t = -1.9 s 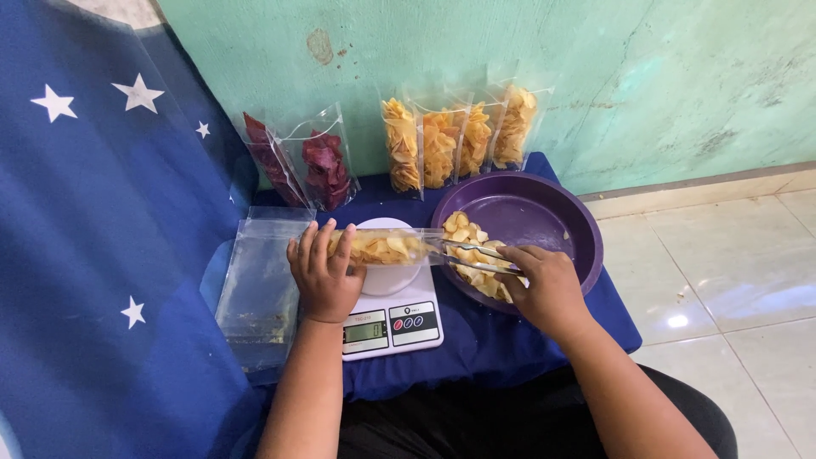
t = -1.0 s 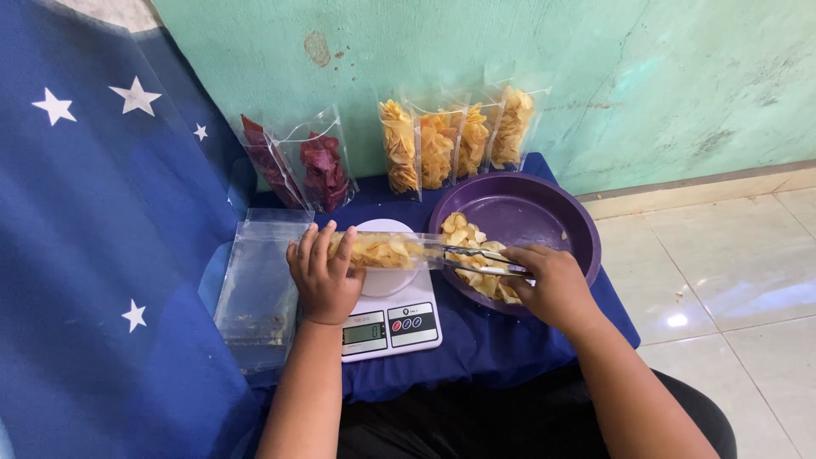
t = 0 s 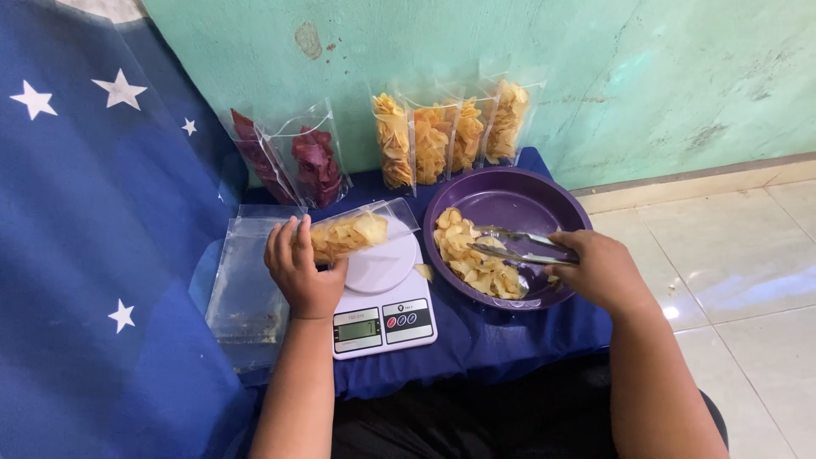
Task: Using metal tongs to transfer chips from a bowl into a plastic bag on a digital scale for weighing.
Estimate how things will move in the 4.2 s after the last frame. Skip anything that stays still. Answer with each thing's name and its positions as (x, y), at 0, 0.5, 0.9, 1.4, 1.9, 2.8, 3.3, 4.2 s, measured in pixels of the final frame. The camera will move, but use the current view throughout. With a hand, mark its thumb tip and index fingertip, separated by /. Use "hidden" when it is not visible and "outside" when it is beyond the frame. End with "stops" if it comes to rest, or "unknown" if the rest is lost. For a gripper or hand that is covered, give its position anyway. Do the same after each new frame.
metal tongs: (520, 247) (462, 291) (447, 281) (464, 278) (494, 260) (472, 290) (466, 282) (472, 273)
right hand: (552, 273)/(552, 241) (495, 314)/(490, 292) (480, 310)/(475, 283) (491, 312)/(499, 276) (512, 298)/(530, 266) (495, 315)/(503, 280) (503, 305)/(496, 277) (506, 292)/(503, 269)

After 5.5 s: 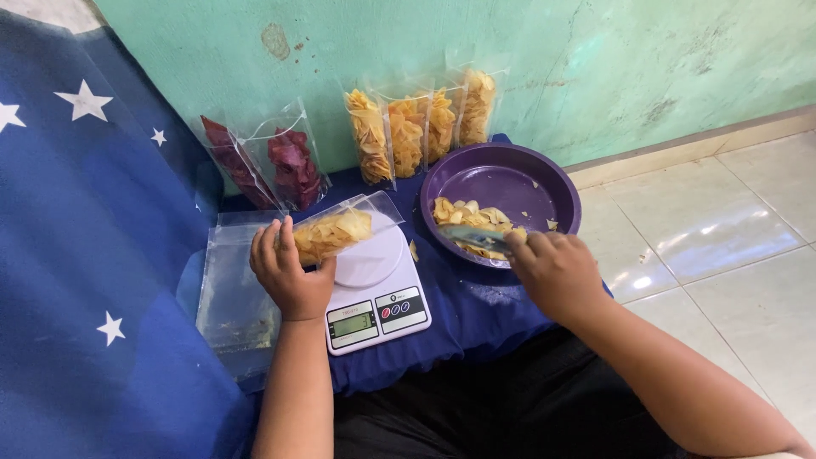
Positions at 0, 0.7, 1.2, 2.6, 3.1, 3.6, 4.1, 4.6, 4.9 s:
metal tongs: (485, 240) (448, 249) (458, 238) (472, 203) (454, 231) (457, 243) (463, 232) (481, 210) (503, 225)
clear plastic bag partly filled with yellow chips: (339, 231) (337, 231) (338, 231) (343, 231) (356, 238) (366, 241) (358, 234) (351, 230) (350, 231)
left hand: (324, 247)/(290, 219) (325, 244)/(288, 218) (324, 245)/(290, 217) (328, 241)/(292, 217) (331, 246)/(316, 216) (341, 244)/(338, 222) (335, 242)/(321, 214) (328, 252)/(310, 213) (327, 251)/(309, 213)
right hand: (514, 254)/(511, 236) (480, 255)/(471, 234) (498, 247)/(496, 235) (482, 231)/(487, 213) (471, 247)/(471, 215) (464, 265)/(469, 239) (474, 250)/(482, 232) (497, 235)/(505, 216) (524, 243)/(536, 224)

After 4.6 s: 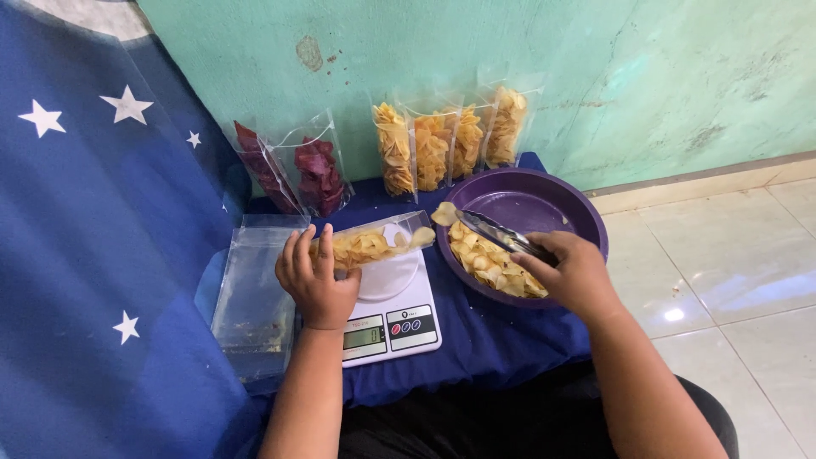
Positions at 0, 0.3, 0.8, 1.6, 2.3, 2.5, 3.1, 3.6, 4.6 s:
metal tongs: (502, 235) (524, 250) (495, 257) (524, 255) (475, 269) (468, 271) (477, 261) (479, 264) (514, 234)
clear plastic bag partly filled with yellow chips: (370, 244) (369, 245) (375, 249) (370, 246) (388, 261) (389, 262) (380, 255) (379, 254) (366, 246)
left hand: (345, 264)/(331, 224) (344, 263)/(330, 225) (350, 261)/(339, 227) (345, 263)/(331, 226) (362, 260)/(365, 236) (365, 259)/(366, 236) (356, 263)/(353, 230) (352, 261)/(348, 230) (345, 265)/(329, 226)
right hand: (516, 261)/(527, 242) (544, 272)/(558, 253) (514, 280)/(514, 248) (544, 281)/(552, 252) (487, 297)/(489, 255) (475, 299)/(476, 259) (492, 283)/(496, 255) (497, 285)/(502, 260) (527, 257)/(539, 238)

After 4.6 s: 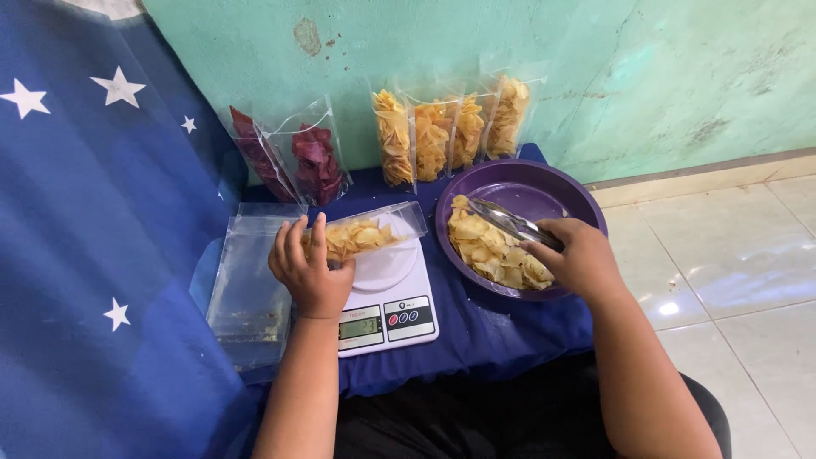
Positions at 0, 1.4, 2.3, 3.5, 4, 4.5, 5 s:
metal tongs: (513, 224) (524, 222) (523, 228) (526, 213) (480, 252) (473, 272) (469, 258)
clear plastic bag partly filled with yellow chips: (362, 235) (361, 222) (361, 222) (362, 240) (370, 241) (390, 258) (374, 243)
left hand: (340, 254)/(324, 213) (314, 259)/(283, 217) (318, 250)/(307, 228) (343, 243)/(317, 214) (344, 240)/(329, 216) (355, 242)/(364, 223) (349, 245)/(340, 215)
right hand: (525, 248)/(537, 229) (532, 243)/(555, 227) (530, 246)/(554, 228) (533, 238)/(553, 216) (505, 274)/(503, 244) (489, 297)/(483, 259) (489, 279)/(488, 252)

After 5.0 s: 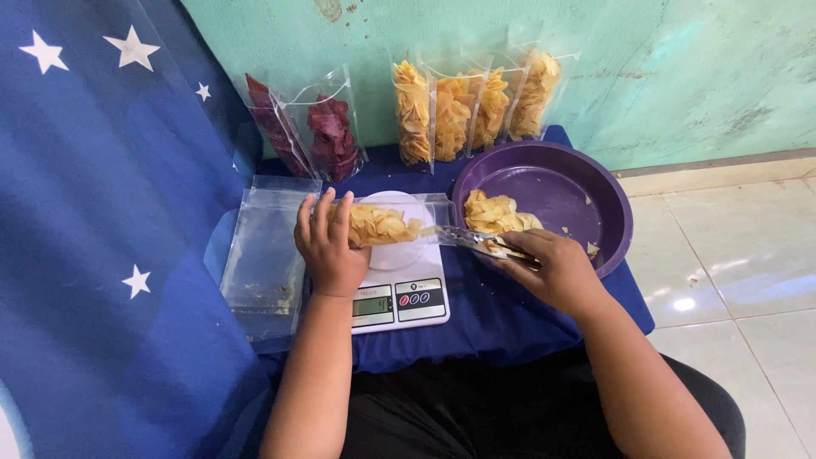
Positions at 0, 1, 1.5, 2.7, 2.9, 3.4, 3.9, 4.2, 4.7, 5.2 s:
metal tongs: (485, 244) (523, 231) (491, 254) (483, 260) (483, 254) (528, 221) (499, 247) (513, 241) (496, 254) (525, 227)
clear plastic bag partly filled with yellow chips: (388, 223) (383, 224) (402, 237) (404, 241) (395, 232) (381, 220) (388, 227) (387, 225) (395, 232) (383, 219)
left hand: (362, 224)/(354, 193) (356, 228)/(344, 193) (367, 224)/(377, 202) (368, 226)/(380, 204) (362, 226)/(366, 199) (352, 234)/(340, 194) (355, 227)/(355, 194) (352, 223)/(354, 194) (359, 220)/(365, 198) (348, 229)/(342, 193)
right hand: (504, 266)/(505, 239) (544, 263)/(550, 226) (497, 283)/(498, 237) (495, 282)/(494, 250) (500, 274)/(497, 246) (545, 245)/(550, 219) (525, 269)/(522, 235) (534, 265)/(535, 235) (515, 277)/(515, 244) (548, 253)/(551, 226)

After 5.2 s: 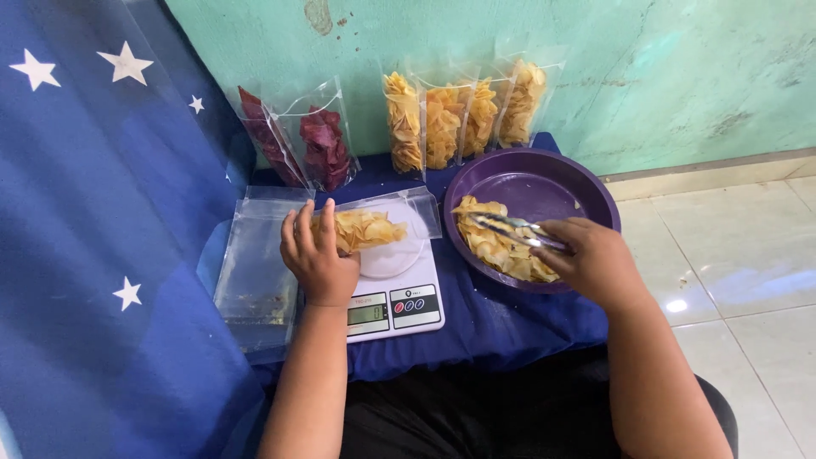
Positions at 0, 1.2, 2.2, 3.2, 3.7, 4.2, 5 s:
metal tongs: (515, 231) (452, 238) (453, 232) (464, 244) (496, 214) (533, 237) (463, 254)
clear plastic bag partly filled with yellow chips: (375, 226) (376, 235) (375, 231) (377, 233) (370, 224) (371, 225) (383, 242)
left hand: (340, 236)/(334, 200) (347, 236)/(346, 204) (350, 242)/(341, 202) (339, 235)/(343, 203) (342, 239)/(325, 200) (346, 245)/(324, 201) (351, 234)/(353, 207)
right hand: (539, 255)/(540, 229) (481, 251)/(476, 224) (481, 241)/(476, 225) (480, 264)/(481, 237) (512, 245)/(520, 221) (548, 259)/(558, 237) (481, 279)/(481, 249)

